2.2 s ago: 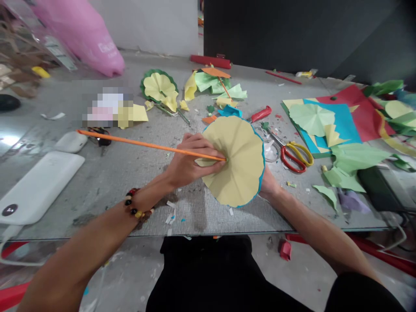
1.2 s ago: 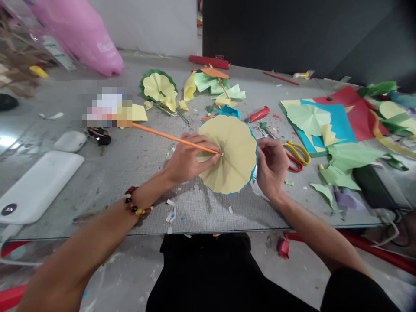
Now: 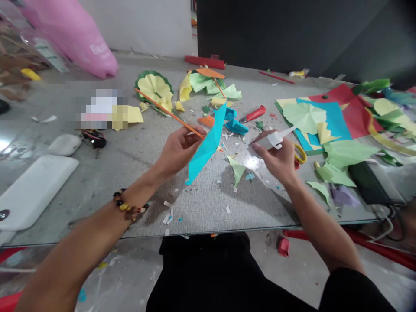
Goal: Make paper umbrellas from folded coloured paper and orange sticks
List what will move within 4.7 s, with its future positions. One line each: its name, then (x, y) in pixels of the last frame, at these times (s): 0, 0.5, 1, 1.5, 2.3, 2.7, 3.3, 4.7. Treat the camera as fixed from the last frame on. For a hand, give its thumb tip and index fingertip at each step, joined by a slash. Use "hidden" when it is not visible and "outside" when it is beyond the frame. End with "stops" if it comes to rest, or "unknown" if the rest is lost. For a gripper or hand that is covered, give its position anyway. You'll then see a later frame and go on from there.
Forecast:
yellow and blue paper umbrella with orange stick: (208, 144) (226, 155) (223, 151) (220, 160) (219, 163) stops
small glue bottle with yellow label: (274, 141) (251, 159) (260, 151) (266, 147) (251, 161) (241, 161) (240, 165) (240, 166)
left hand: (209, 140)/(205, 137) (223, 156)/(218, 153) (219, 152)/(212, 139) (216, 158)/(215, 158) (217, 155)/(215, 150) (217, 156)/(215, 149) (217, 156)/(217, 148) (218, 155)/(219, 148)
right hand: (250, 145)/(253, 142) (229, 162)/(231, 160) (243, 148)/(243, 149) (259, 153)/(262, 140) (240, 169)/(244, 153) (232, 170)/(235, 155) (231, 172)/(234, 159) (232, 172)/(234, 161)

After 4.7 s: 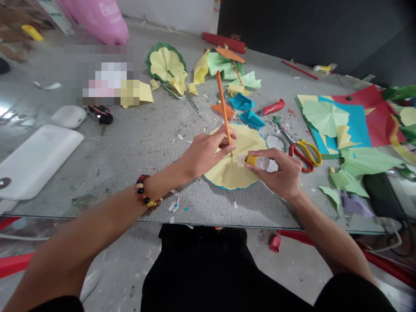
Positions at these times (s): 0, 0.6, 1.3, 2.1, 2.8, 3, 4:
yellow and blue paper umbrella with orange stick: (233, 157) (233, 157) (233, 156) (234, 154) (235, 148) (233, 148) (231, 148)
small glue bottle with yellow label: (256, 161) (257, 161) (259, 157) (272, 147) (297, 138) (298, 131) (275, 139)
left hand: (232, 147)/(235, 140) (232, 148)/(235, 141) (232, 148)/(235, 141) (231, 147)/(236, 137) (230, 144)/(233, 119) (231, 138)/(227, 119) (231, 137)/(234, 132)
right hand: (246, 167)/(251, 155) (247, 165)/(252, 155) (248, 161)/(256, 151) (262, 152)/(276, 143) (283, 142)/(304, 125) (287, 135)/(297, 121) (260, 148)/(278, 122)

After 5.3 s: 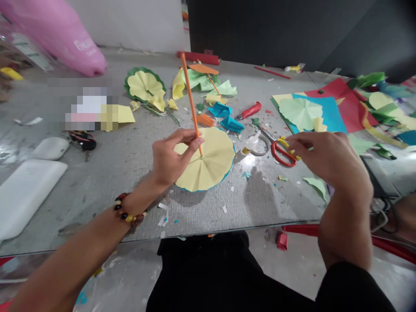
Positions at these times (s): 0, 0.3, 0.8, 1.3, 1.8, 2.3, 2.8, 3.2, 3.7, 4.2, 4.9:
yellow and blue paper umbrella with orange stick: (203, 159) (200, 154) (203, 160) (209, 168) (215, 175) stops
left hand: (203, 140)/(201, 135) (198, 135)/(196, 131) (204, 142)/(203, 138) (215, 153)/(215, 149) (219, 164)/(222, 160) stops
right hand: (295, 143)/(290, 149) (277, 161)/(270, 160) (248, 160)/(244, 162) (239, 160)/(231, 165) (233, 174)/(225, 180) (231, 174)/(225, 178) (232, 173)/(224, 177) (233, 172)/(223, 176) (231, 173)/(221, 176) (233, 170)/(224, 173) (233, 169)/(223, 173)

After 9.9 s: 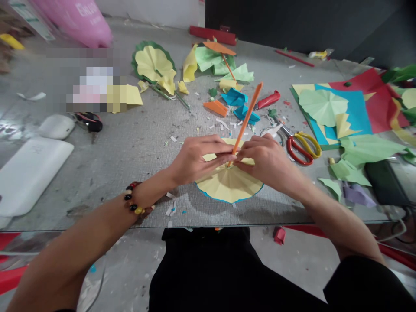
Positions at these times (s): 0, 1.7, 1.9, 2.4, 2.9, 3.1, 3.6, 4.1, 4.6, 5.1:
yellow and blue paper umbrella with orange stick: (229, 168) (230, 160) (230, 160) (231, 160) (230, 159) (230, 160) (227, 160) stops
small dark green paper scrap: (214, 92) (214, 92) (214, 92) (214, 92) (214, 92) (214, 92) (211, 91) (256, 43) (232, 161) (224, 160)
left hand: (236, 159)/(240, 153) (230, 152)/(238, 143) (229, 150)/(237, 143) (228, 150)/(237, 143) (230, 151)/(237, 145) (230, 153)/(237, 146) (228, 154)/(237, 149) (227, 148)/(234, 143) stops
right hand: (237, 158)/(236, 163) (306, 122)/(306, 107) (299, 132)/(297, 118) (298, 134)/(294, 123) (264, 104)/(259, 102) (260, 86)/(247, 83) (217, 96)/(213, 93) (261, 48)/(251, 50) (239, 159)/(235, 164) (233, 161)/(228, 164)

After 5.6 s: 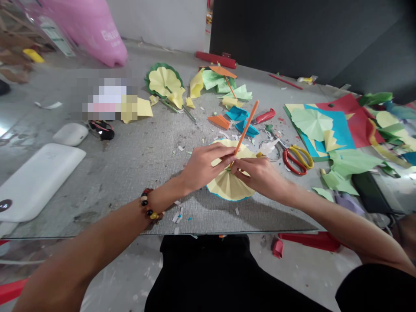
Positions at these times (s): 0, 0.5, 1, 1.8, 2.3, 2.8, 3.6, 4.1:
right hand: (236, 169)/(235, 175) (241, 170)/(241, 176) (237, 171)/(240, 174) (236, 167)/(240, 170) (235, 165)/(242, 165) (235, 164)/(240, 162) (234, 164)/(235, 161) (234, 165)/(241, 166)

